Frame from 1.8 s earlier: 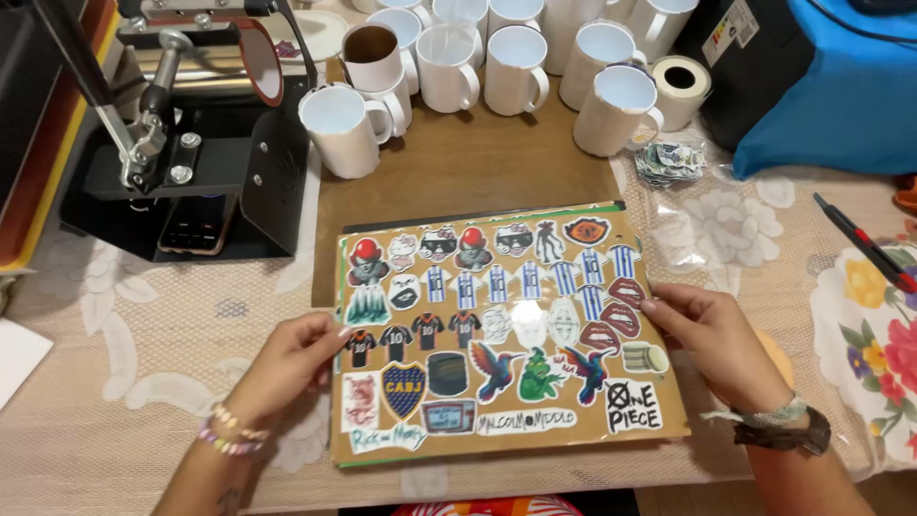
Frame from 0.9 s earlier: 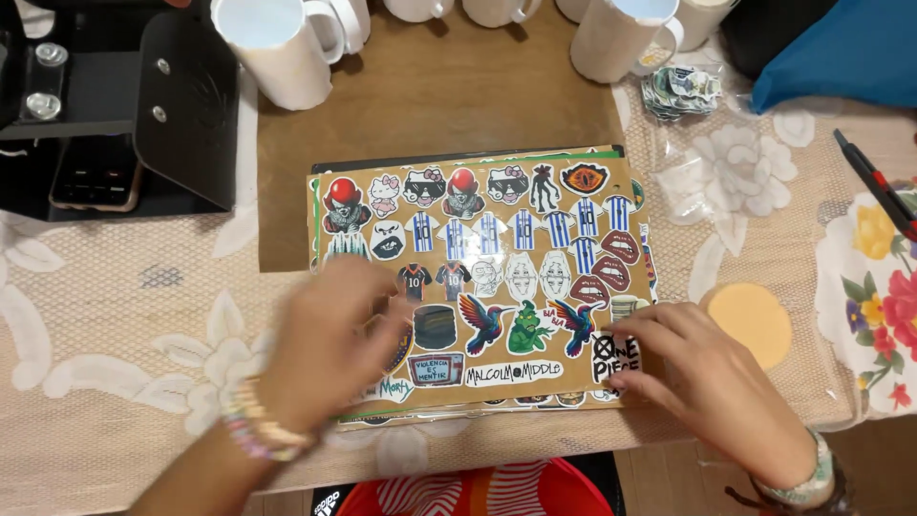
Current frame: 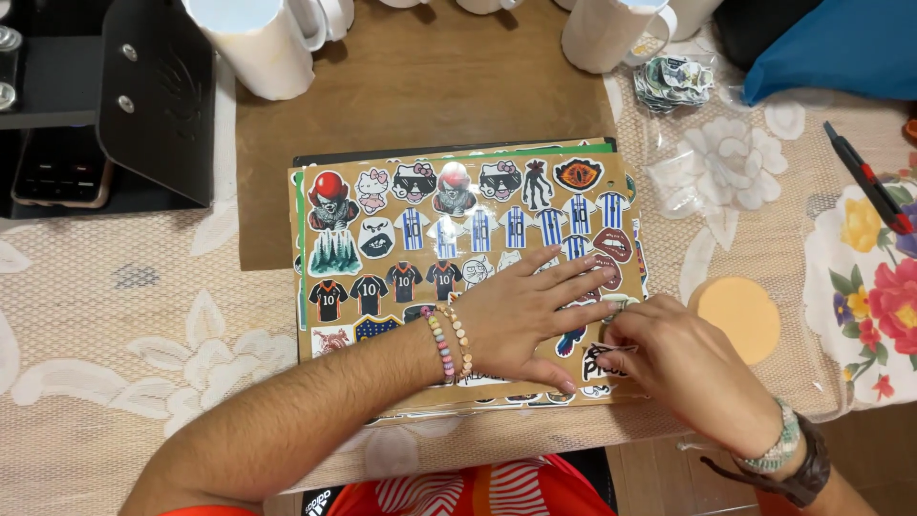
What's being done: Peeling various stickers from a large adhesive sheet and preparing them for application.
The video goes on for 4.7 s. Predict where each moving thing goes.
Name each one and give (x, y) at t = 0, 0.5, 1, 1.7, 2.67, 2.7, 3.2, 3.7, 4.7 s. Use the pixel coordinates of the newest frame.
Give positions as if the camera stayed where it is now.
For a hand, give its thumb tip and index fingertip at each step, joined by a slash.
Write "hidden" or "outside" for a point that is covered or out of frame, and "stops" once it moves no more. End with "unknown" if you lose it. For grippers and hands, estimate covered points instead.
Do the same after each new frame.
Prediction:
One Piece logo sticker: (602, 361) (628, 369) (479, 261) (485, 278) (479, 294) (479, 294) (475, 288) (477, 288) (275, 248)
left hand: (576, 397)/(616, 307) (596, 372)/(626, 289) (461, 261)/(469, 251) (478, 300)/(482, 298) (473, 289)/(472, 314) (473, 289)/(471, 315) (483, 301)/(493, 299) (478, 296)/(488, 284) (279, 259)/(282, 222)
right hand: (600, 360)/(621, 353) (646, 384)/(651, 372) (527, 269)/(503, 262) (499, 291)/(497, 284) (500, 304)/(497, 296) (501, 303)/(497, 296) (494, 294)/(493, 290) (533, 262)/(541, 248) (818, 299)/(770, 295)

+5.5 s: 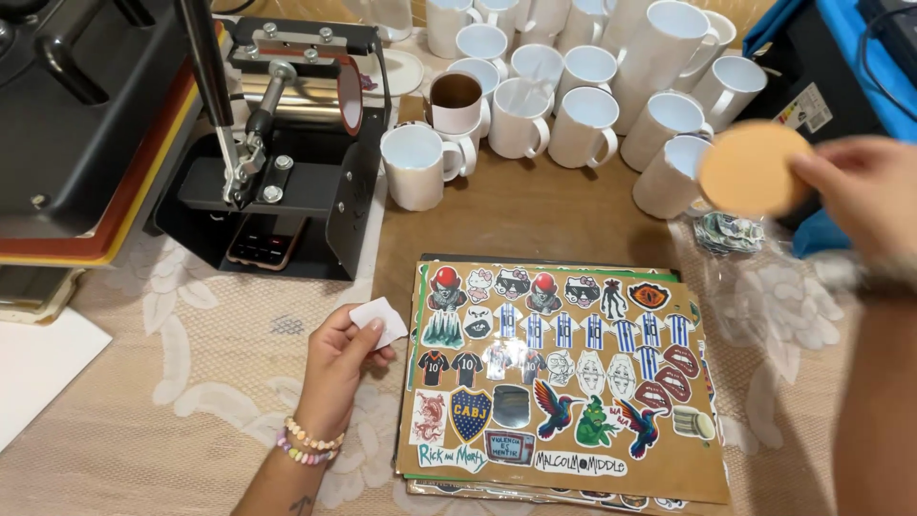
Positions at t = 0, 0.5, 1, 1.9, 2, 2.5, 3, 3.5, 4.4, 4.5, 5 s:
One Piece logo sticker: (378, 322) (386, 324) (414, 330) (528, 200) stops
round orange lid: (754, 169) (669, 113) stops
Malcolm in the Middle text sticker: (580, 463) (580, 463) (580, 463) (580, 463) (580, 463) (580, 463) (580, 463) (580, 463) (571, 462) (570, 462) (604, 478)
left hand: (381, 325)/(384, 318) (384, 324)/(390, 319) (411, 328)/(411, 323) (454, 383)/(442, 311) (454, 396)/(451, 337) (536, 439)/(563, 416) (519, 469)/(591, 392) (523, 478)/(585, 381) (524, 472)/(585, 382) (519, 471)/(585, 386) (516, 473)/(586, 410)
right hand: (797, 167)/(809, 172) (705, 87)/(714, 99) (453, 340)/(444, 327) (471, 323)/(469, 316) (516, 356)/(511, 346) (640, 485)/(637, 464) (551, 478)/(538, 455) (549, 478)/(549, 458) (584, 475)/(580, 470) (589, 476)/(580, 465) (598, 482)/(606, 490)

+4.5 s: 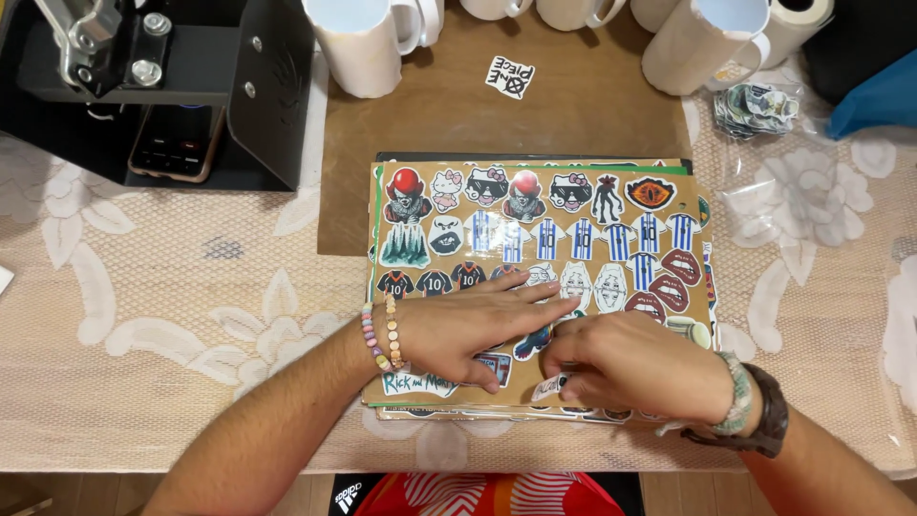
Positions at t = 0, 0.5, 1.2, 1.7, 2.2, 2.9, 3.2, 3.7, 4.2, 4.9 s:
Malcolm in the Middle text sticker: (550, 387) (590, 407) (531, 311) (525, 290) (514, 288) (520, 291) (520, 293) (517, 290) (520, 284) hidden
left hand: (496, 392)/(570, 303) (494, 393)/(571, 327) (524, 287)/(534, 294) (517, 295)/(523, 289) (521, 299)/(531, 292) (524, 302)/(533, 294) (522, 303)/(531, 292) (521, 300)/(527, 295) (513, 289)/(520, 286) (516, 82)/(526, 75)
right hand: (572, 394)/(563, 383) (581, 403)/(589, 410) (584, 306)/(570, 302) (543, 304)/(537, 288) (544, 298)/(548, 295) (533, 309)/(546, 293) (546, 299)/(548, 299) (555, 296)/(549, 300) (569, 288)/(558, 298) (669, 238)/(643, 226)

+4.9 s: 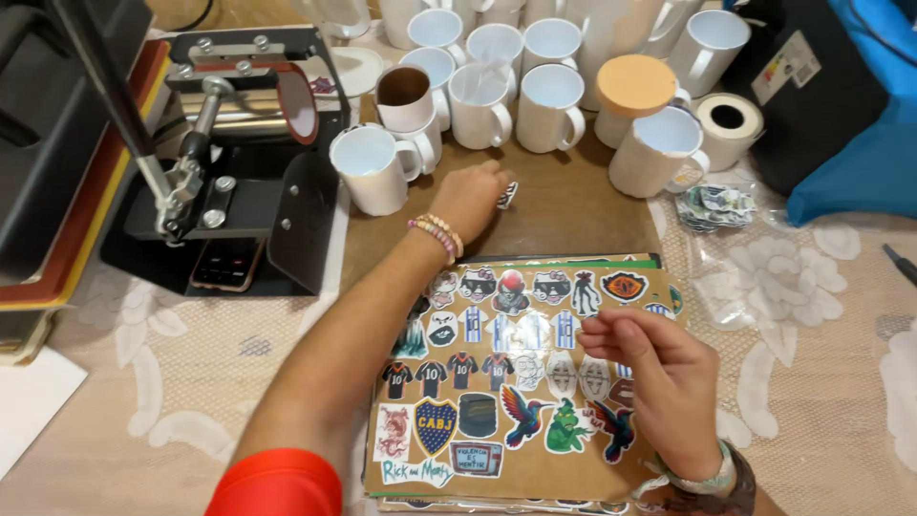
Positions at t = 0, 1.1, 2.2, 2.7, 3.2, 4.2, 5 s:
Malcolm in the Middle text sticker: hidden (554, 303) (490, 184) stops
retro television sticker: (476, 459) (476, 459) (476, 459) (476, 459) (467, 447) (492, 407) (490, 421)
left hand: (499, 195)/(507, 189) (547, 295)/(552, 287) (487, 383)/(501, 351) (435, 506)/(474, 410) (434, 503)/(474, 407) (491, 429)/(498, 412) (488, 426)/(504, 432)
right hand: (622, 326)/(602, 315) (583, 331)/(583, 355) (592, 335)/(579, 347) (467, 494)/(468, 442) (475, 461)/(493, 469) (505, 436)/(512, 412) (535, 410)/(523, 409)

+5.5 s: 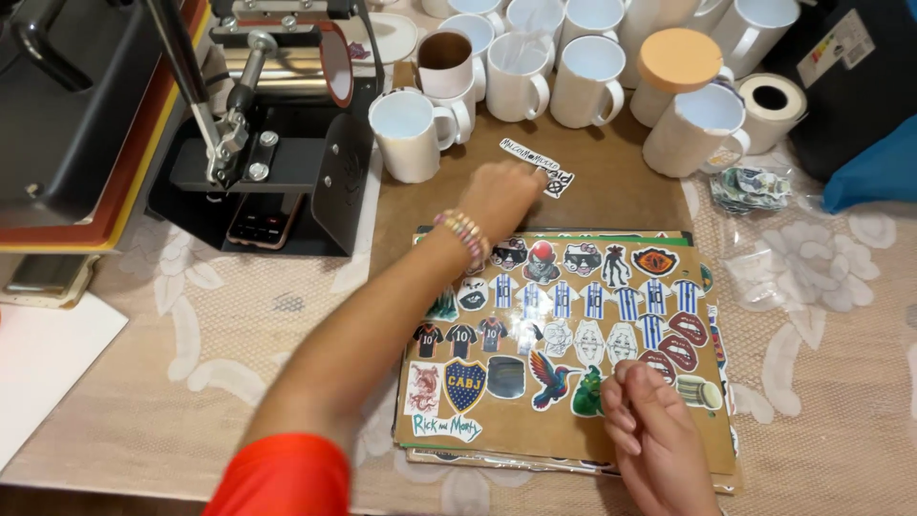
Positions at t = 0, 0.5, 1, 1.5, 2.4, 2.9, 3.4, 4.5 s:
retro television sticker: (544, 248) (555, 163) stops
Rick and Morty logo sticker: (446, 427) (446, 427) (446, 427) (446, 427) (479, 463) (475, 464) (483, 453) hidden
left hand: (536, 193)/(528, 200) (539, 247)/(551, 229) (467, 451)/(457, 416) (468, 435)/(454, 427) (474, 465)/(472, 458) (496, 492)/(500, 478) (500, 477)/(504, 462) (551, 190)/(554, 185)
right hand: (629, 375)/(620, 383) (641, 381)/(655, 390) (486, 405)/(477, 389) (478, 410)/(469, 377) (490, 409)/(479, 379) (520, 475)/(514, 449) (525, 450)/(526, 442) (622, 371)/(611, 372)

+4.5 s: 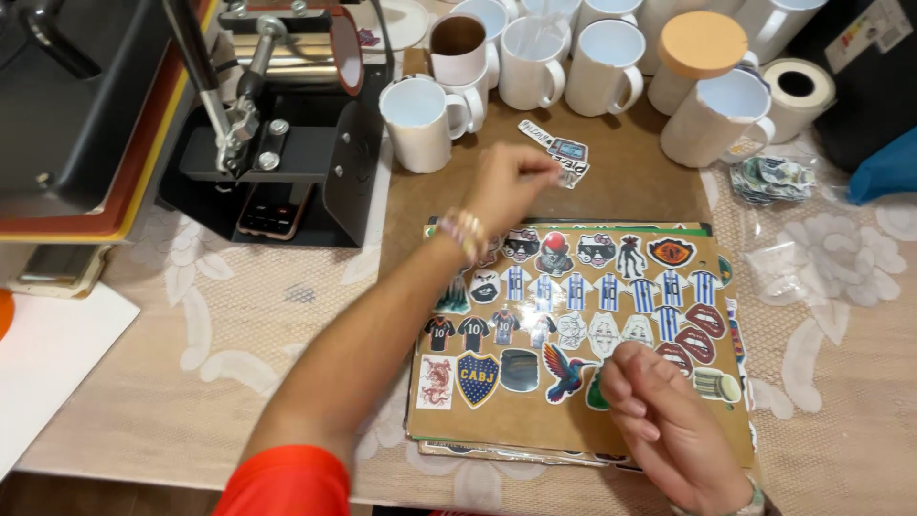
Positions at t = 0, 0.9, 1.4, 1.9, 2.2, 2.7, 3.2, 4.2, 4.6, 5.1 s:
red dragon rectangular sticker: (436, 381) (436, 381) (436, 381) (432, 396) (448, 408) (439, 393) (541, 177) (523, 184) stops
left hand: (561, 179)/(564, 174) (441, 388)/(440, 351) (439, 381)/(436, 366) (437, 391)/(424, 394) (451, 416)/(442, 411) (421, 457)/(437, 417) (537, 170)/(540, 175) (441, 385)/(434, 386) (417, 380)/(417, 383) (501, 358)/(517, 346)
right hand: (632, 362)/(622, 364) (531, 406)/(505, 379) (478, 393)/(466, 347) (477, 393)/(463, 345) (479, 390)/(466, 345) (509, 394)/(505, 380) (481, 378)/(484, 379) (468, 397)/(459, 377) (465, 395)/(456, 375) (527, 360)/(515, 361)

